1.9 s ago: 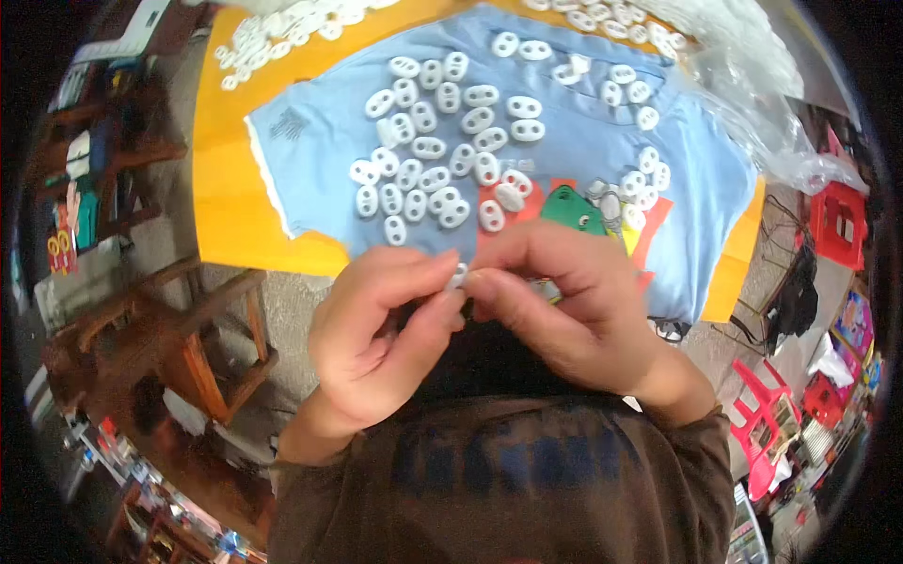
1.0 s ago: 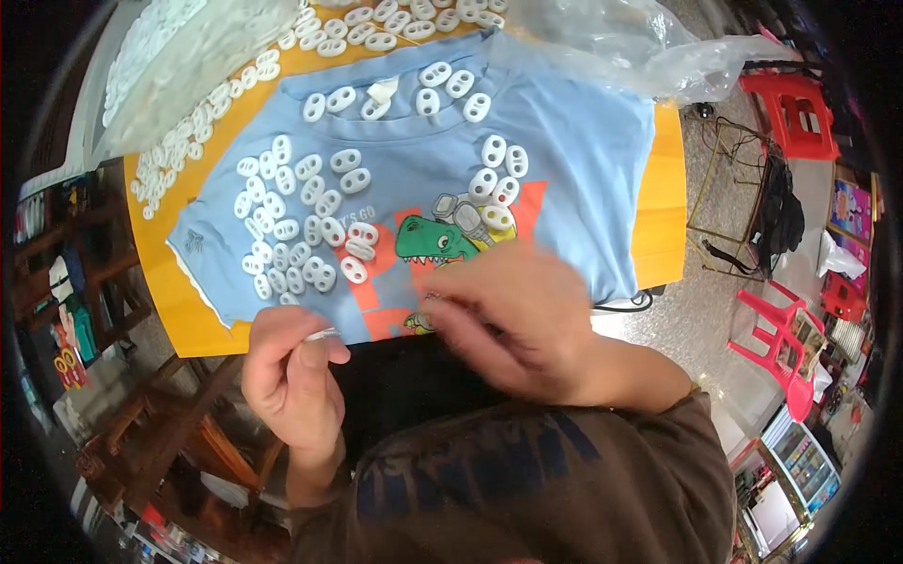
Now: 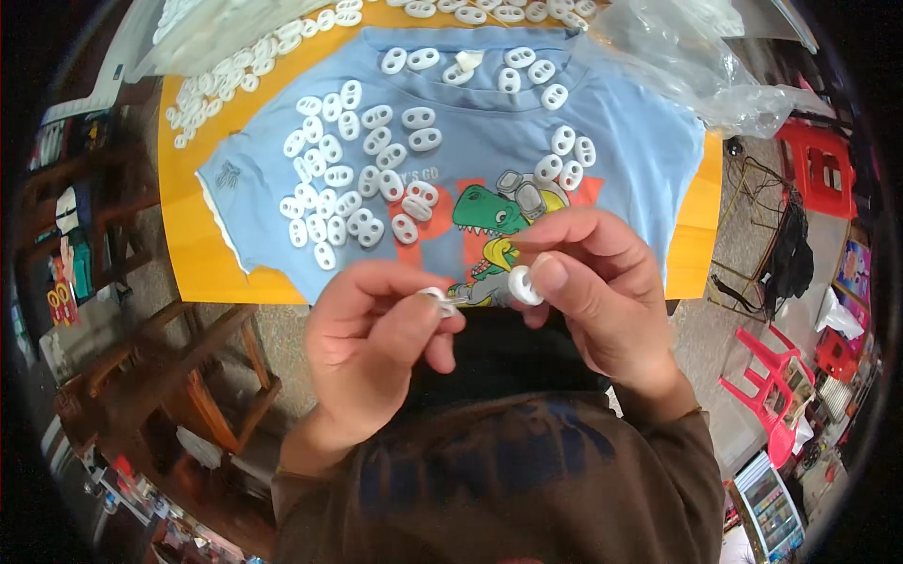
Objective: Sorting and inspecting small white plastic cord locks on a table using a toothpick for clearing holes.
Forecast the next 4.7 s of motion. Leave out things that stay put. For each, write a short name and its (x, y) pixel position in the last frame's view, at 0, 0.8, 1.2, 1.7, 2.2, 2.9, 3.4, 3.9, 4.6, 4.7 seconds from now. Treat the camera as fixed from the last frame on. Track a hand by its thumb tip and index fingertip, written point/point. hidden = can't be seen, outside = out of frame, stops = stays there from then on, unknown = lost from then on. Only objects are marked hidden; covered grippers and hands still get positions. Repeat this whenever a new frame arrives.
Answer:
flat white cord lock insert: (439, 300) (461, 317) (466, 310) (475, 311) (482, 322) (503, 336) (499, 336) (489, 327) (479, 362) (479, 363)
white oval cord lock shell: (525, 285) (497, 302) (488, 298) (486, 298) (491, 305) (501, 317) (501, 322) (489, 322) (479, 352) (479, 353)
left hand: (420, 297)/(428, 282) (456, 316)/(444, 288) (461, 315)/(451, 291) (457, 326)/(460, 267) (465, 340)/(470, 273) (484, 354)/(473, 294) (485, 356)/(472, 307) (490, 339)/(471, 308) (479, 368)/(454, 328) (476, 370)/(455, 331)
right hand: (547, 262)/(520, 238) (519, 304)/(495, 267) (511, 302)/(504, 270) (513, 300)/(495, 269) (497, 340)/(484, 270) (506, 353)/(480, 279) (517, 350)/(485, 295) (504, 339)/(480, 301) (482, 382)/(476, 326) (481, 384)/(475, 330)

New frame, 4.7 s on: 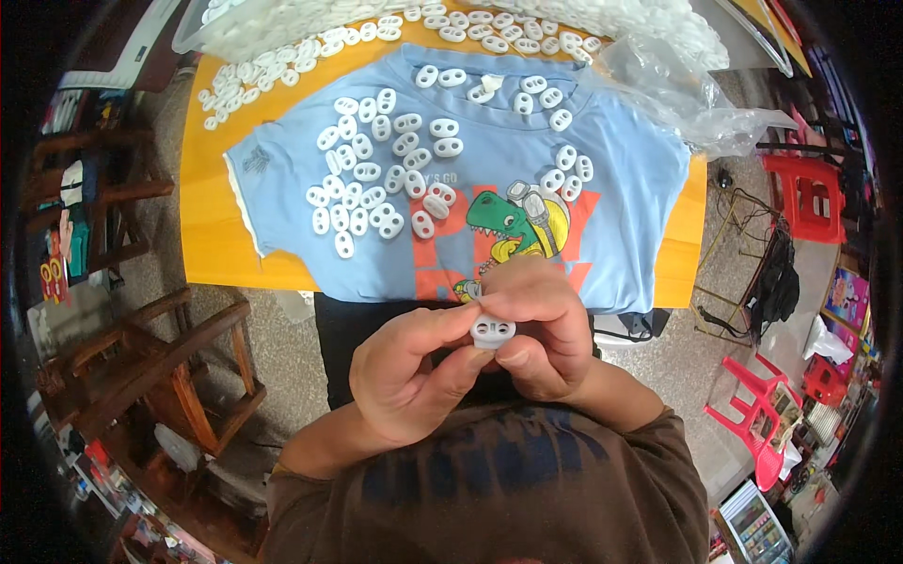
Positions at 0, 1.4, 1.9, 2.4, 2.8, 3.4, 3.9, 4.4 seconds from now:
white oval cord lock: (523, 103) (523, 103) (523, 103) (505, 103) (495, 196) stops
white oval cord lock: (451, 78) (451, 78) (451, 78) (451, 78) (451, 78) (451, 78) (441, 63) hidden
left hand: (485, 351)/(470, 310) (240, 304)/(245, 289) (307, 201)/(320, 167) (487, 118)/(509, 91) (453, 135)/(465, 99) (425, 90)/(439, 69) (426, 78)/(437, 57) (590, 243)/(619, 184)
right hand: (493, 359)/(492, 304) (584, 229)/(590, 192) (593, 241)/(603, 195) (620, 193)/(618, 136) (620, 184)/(624, 134) (617, 178)/(621, 138) (618, 168)/(620, 131) (620, 164)/(619, 126)

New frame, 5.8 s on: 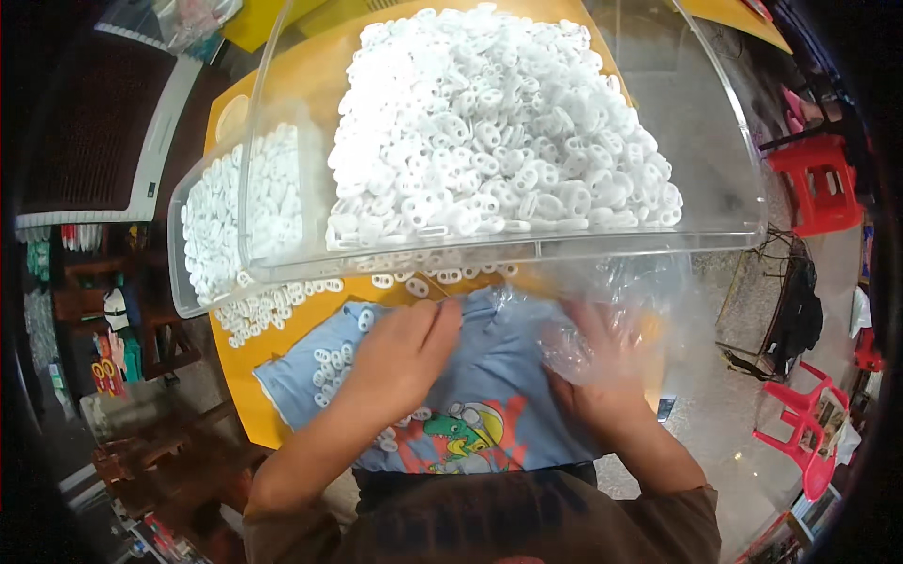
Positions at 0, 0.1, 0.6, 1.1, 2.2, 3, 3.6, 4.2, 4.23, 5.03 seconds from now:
left hand: (439, 345)/(445, 314) (420, 354)/(425, 325) (416, 352)/(405, 333) (374, 367)/(367, 338) (496, 160)/(497, 158) (473, 152)/(473, 139) (435, 179)/(485, 157) (577, 133)/(586, 129) (579, 130)/(587, 128) (586, 125)/(577, 132)
right hand: (561, 363)/(556, 333) (563, 365)/(559, 333) (562, 355)/(559, 324) (576, 364)/(568, 332) (612, 259)/(645, 242) (623, 288)/(610, 244) (616, 306)/(604, 249) (637, 304)/(621, 241) (636, 306)/(621, 245) (639, 289)/(625, 228)

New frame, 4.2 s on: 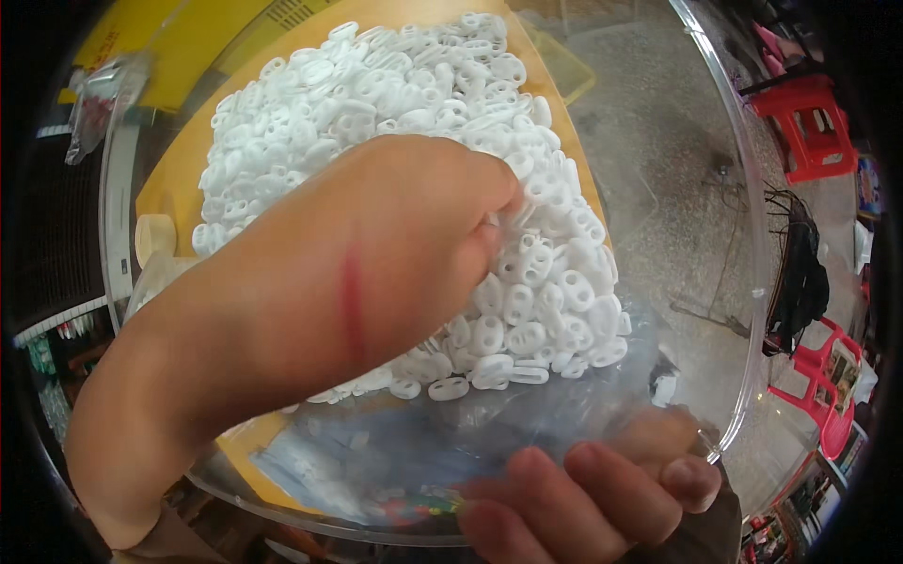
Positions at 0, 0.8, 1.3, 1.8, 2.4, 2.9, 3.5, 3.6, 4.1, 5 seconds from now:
handful of flat white cord lock inserts: hidden hidden hidden hidden hidden hidden (365, 184) (372, 190) (399, 217) hidden
left hand: (466, 235)/(488, 211) (477, 222)/(471, 224) (395, 57)/(376, 53) (436, 105)/(434, 134) (363, 196)/(371, 189) (426, 295)/(444, 261) (363, 214)/(381, 199) (374, 224)/(395, 216) (431, 269)/(446, 237) (463, 217)/(460, 239)
right hand: (513, 521)/(484, 480) (502, 527)/(473, 492) (484, 520)/(477, 490) (462, 526)/(457, 498) (491, 523)/(467, 496) (522, 531)/(497, 499) (516, 518)/(496, 492) (509, 517)/(491, 494) (504, 513)/(477, 492) (499, 506)/(491, 475)

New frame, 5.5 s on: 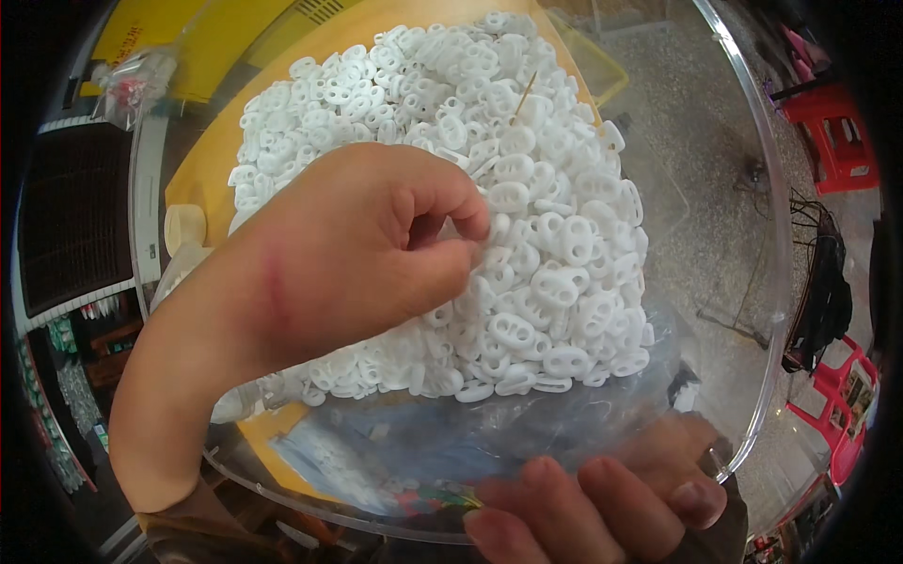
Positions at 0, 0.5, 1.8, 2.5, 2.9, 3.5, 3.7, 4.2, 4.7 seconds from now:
handful of flat white cord lock inserts: hidden hidden hidden (515, 269) hidden hidden hidden (513, 190) hidden
left hand: (454, 259)/(465, 245) (474, 267)/(464, 255) (500, 235)/(496, 217) (533, 304)/(524, 310) (506, 312)/(522, 288) (514, 335)/(528, 315) (512, 331)/(523, 323) (510, 151)/(478, 164) (554, 330)/(549, 334)
right hand: (504, 504)/(517, 465) (492, 516)/(497, 482) (461, 525)/(493, 490) (464, 528)/(472, 501) (471, 529)/(482, 505) (483, 513)/(494, 487) (488, 514)/(496, 486) (495, 512)/(497, 479) (477, 551)/(482, 511)

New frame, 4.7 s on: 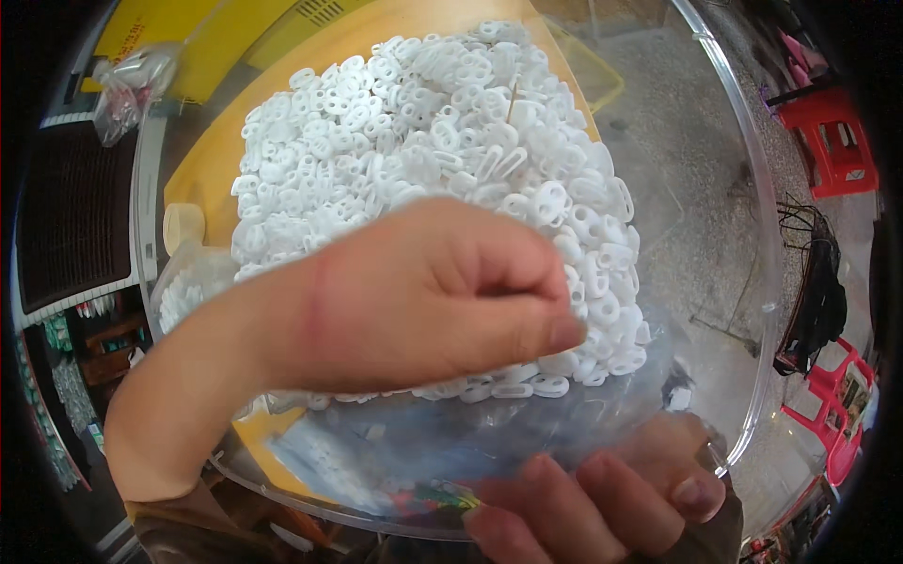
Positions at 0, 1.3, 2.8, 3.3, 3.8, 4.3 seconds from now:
left hand: (543, 325)/(538, 329) (292, 155)/(281, 157) (303, 323)/(304, 303) (346, 354)/(358, 324) (331, 341)/(343, 342) (230, 272)/(243, 305)
right hand: (472, 539)/(477, 498) (478, 533)/(480, 515) (475, 515)/(481, 515) (505, 510)/(514, 505) (478, 502)/(482, 502) (483, 513)/(494, 500)

